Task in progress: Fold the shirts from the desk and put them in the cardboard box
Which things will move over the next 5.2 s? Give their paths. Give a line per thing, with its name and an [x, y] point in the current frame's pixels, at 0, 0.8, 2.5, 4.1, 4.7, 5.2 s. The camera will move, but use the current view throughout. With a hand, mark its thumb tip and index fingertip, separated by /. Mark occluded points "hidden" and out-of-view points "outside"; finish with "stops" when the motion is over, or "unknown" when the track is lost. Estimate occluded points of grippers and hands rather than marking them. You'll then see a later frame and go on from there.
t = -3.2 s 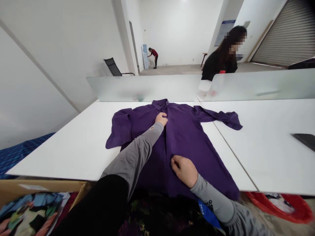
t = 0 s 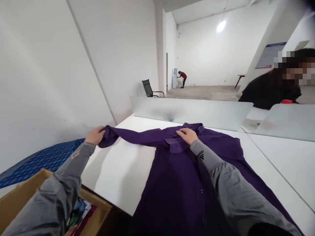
purple button-up shirt: [190, 170] [204, 178] [206, 194] [198, 159] [200, 184] [197, 181]
left hand: [108, 129]/[106, 131] [210, 127]/[218, 120] outside [157, 145]/[153, 145] [155, 160]/[155, 160] [186, 150]/[183, 143]
right hand: [178, 133]/[178, 134] [248, 136]/[230, 137] outside unknown

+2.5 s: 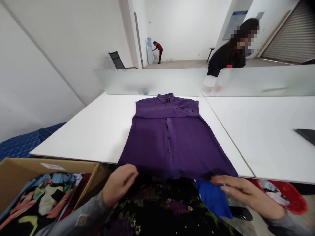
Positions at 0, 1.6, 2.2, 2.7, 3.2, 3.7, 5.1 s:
purple button-up shirt: [170, 134] [170, 120] [170, 135] [169, 136] [173, 134] [175, 129] [152, 137]
left hand: [134, 177]/[137, 176] [133, 114]/[130, 115] [132, 125]/[133, 125] [159, 114]/[157, 110] [157, 124]/[157, 118] [168, 131]/[166, 120] [132, 121]/[132, 122]

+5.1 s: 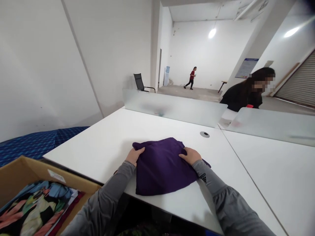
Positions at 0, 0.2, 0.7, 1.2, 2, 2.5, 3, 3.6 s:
purple button-up shirt: [163, 166] [168, 160] [165, 163] [167, 163] [170, 164] [173, 167] [138, 176] outside
left hand: [148, 145]/[146, 145] [151, 143]/[149, 141] [152, 142]/[153, 140] [152, 142]/[147, 134] [153, 165]/[150, 153] [156, 157]/[148, 144] [114, 177]/[120, 160] outside
right hand: [181, 151]/[184, 149] [191, 152]/[191, 150] [176, 141]/[177, 137] [186, 138]/[186, 134] [201, 162]/[202, 157] [197, 171]/[201, 168] unknown

